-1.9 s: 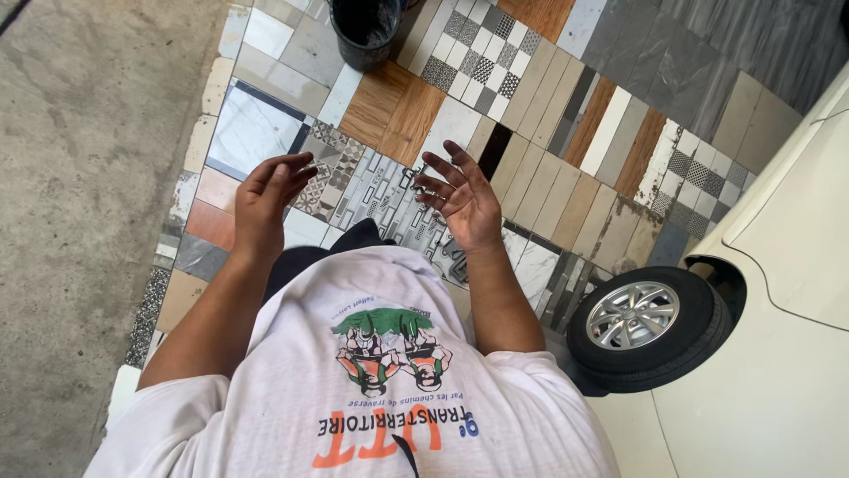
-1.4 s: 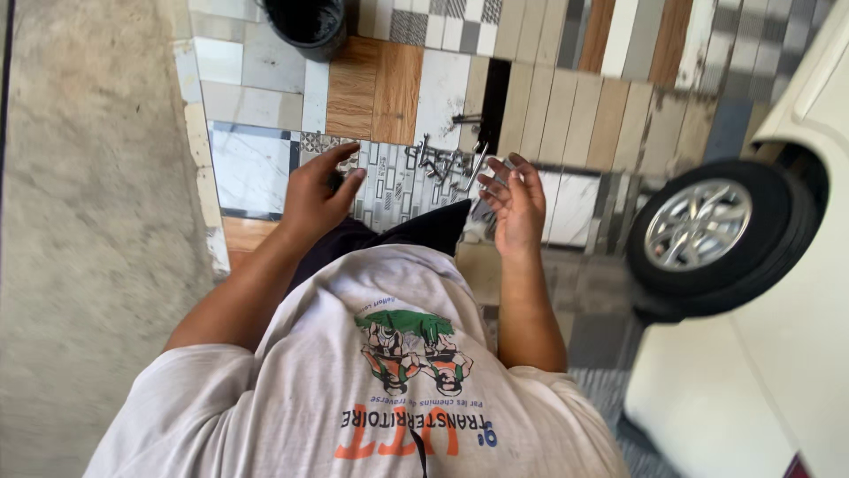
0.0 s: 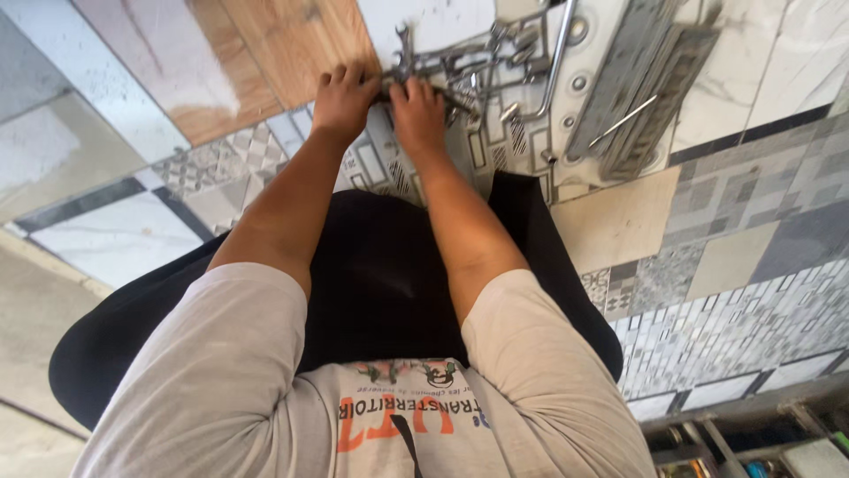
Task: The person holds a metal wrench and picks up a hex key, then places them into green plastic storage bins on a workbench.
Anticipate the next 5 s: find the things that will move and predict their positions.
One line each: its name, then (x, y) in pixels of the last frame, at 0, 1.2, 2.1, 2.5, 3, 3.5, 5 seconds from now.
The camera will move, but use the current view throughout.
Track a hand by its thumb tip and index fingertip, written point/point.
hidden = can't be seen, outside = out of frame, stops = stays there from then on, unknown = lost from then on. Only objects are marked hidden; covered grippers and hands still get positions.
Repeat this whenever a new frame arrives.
small bent metal wrench: (389, 84) outside outside outside outside outside outside
right hand: (397, 105)/(396, 88) outside outside outside outside outside outside

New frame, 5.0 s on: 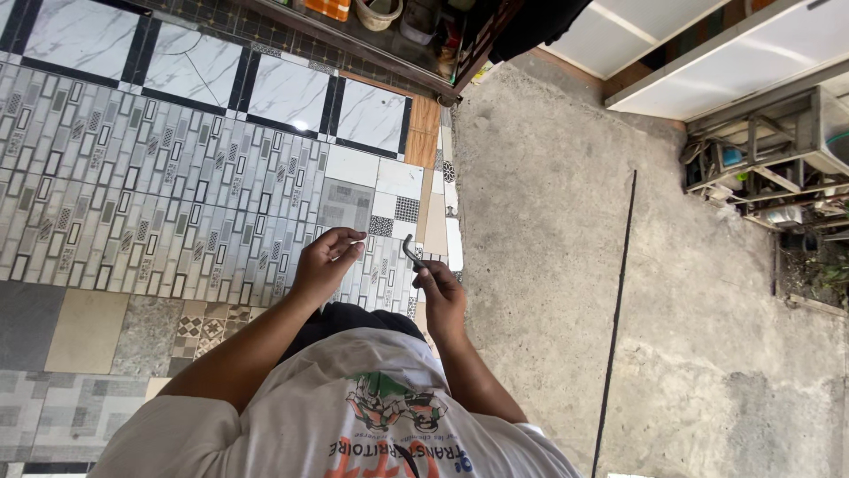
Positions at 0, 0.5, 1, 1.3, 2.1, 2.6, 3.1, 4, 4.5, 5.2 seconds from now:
small bent metal wrench: (411, 254) (441, 137) (470, 79) (475, 48) outside outside outside hidden hidden hidden
left hand: (361, 249)/(361, 240) (368, 146)/(368, 141) (466, 89)/(468, 65) (464, 55)/(473, 35) outside outside outside outside outside outside
right hand: (422, 272)/(416, 272) (452, 152)/(444, 152) (479, 90)/(474, 91) (479, 60)/(477, 63) outside outside outside outside outside outside

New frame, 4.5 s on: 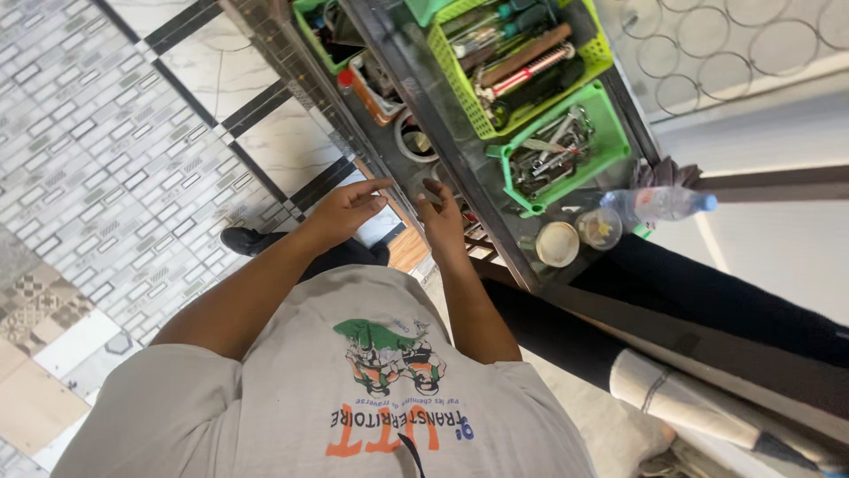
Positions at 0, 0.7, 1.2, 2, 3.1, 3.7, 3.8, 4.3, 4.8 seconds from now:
left hand: (381, 202)/(390, 184) (148, 162)/(158, 139) outside outside outside outside outside outside outside
right hand: (420, 197)/(426, 182) (216, 145)/(221, 127) outside outside outside outside outside outside outside

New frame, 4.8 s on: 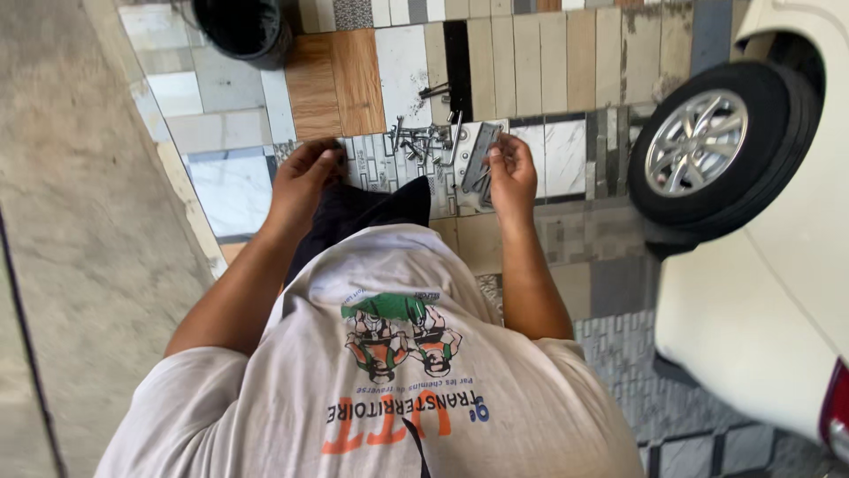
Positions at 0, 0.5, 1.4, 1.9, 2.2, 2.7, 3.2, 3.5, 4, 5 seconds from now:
large black hex key: (434, 89) (434, 89) (436, 95) (437, 98) (432, 111) (440, 107) (437, 47) (439, 59) (428, 160) (557, 474)
left hand: (329, 153)/(336, 141) (359, 38)/(369, 40) (425, 114)/(424, 109) (421, 108)/(421, 108) (414, 113)/(413, 112) (421, 101)/(421, 90) (404, 33)/(402, 7) (398, 42)/outside (403, 123)/(407, 90) (564, 462)/(585, 459)
right hand: (493, 152)/(498, 138) (484, 80)/(495, 68) (449, 103)/(452, 92) (445, 106)/(446, 100) (441, 113)/(444, 107) (457, 122)/(464, 114) (460, 72)/(472, 61) (461, 94)/(479, 81) (435, 203)/(456, 206) outside

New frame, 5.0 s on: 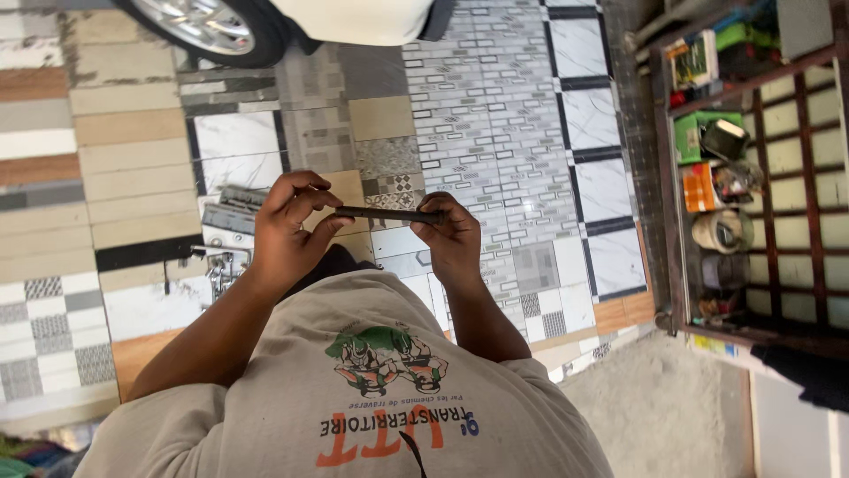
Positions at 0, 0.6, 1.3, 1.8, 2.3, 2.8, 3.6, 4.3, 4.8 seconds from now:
large black hex key: (386, 214) (435, 100) (573, 143) (685, 210) (745, 225) (838, 177) outside outside outside
left hand: (348, 219)/(333, 203) (408, 88)/(406, 62) (555, 125)/(558, 108) (681, 182)/(674, 171) (754, 201)/(735, 194) (847, 156)/(821, 155) outside outside outside
right hand: (413, 226)/(423, 212) (452, 137)/(468, 131) (578, 176)/(590, 176) (681, 236)/(679, 241) (735, 253)/(723, 258) (831, 208)/(813, 211) outside outside outside

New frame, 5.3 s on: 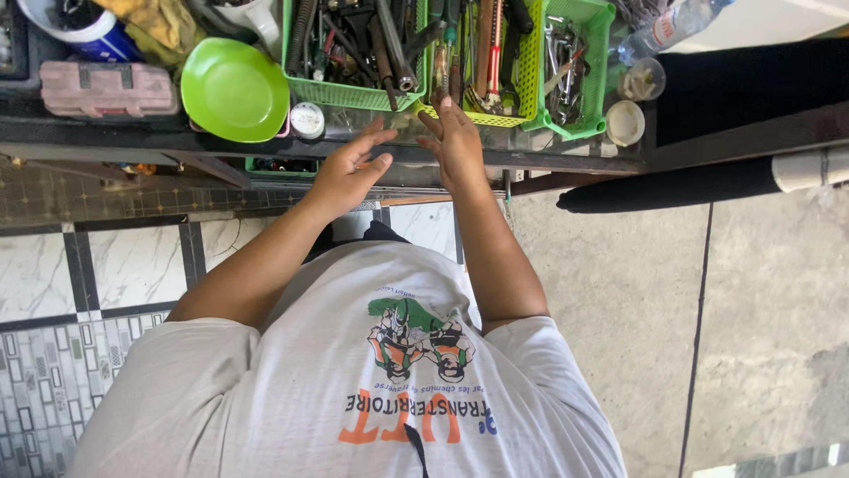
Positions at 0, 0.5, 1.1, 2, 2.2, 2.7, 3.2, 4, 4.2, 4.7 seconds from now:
left hand: (388, 163)/(394, 135) (459, 175)/(469, 154) (625, 295)/(624, 282) (712, 402)/(698, 405) (740, 416)/(725, 420) (725, 446)/(711, 449) outside outside outside outside
right hand: (449, 101)/(440, 94) (554, 207)/(549, 194) (633, 397)/(636, 387) outside outside outside outside outside outside outside

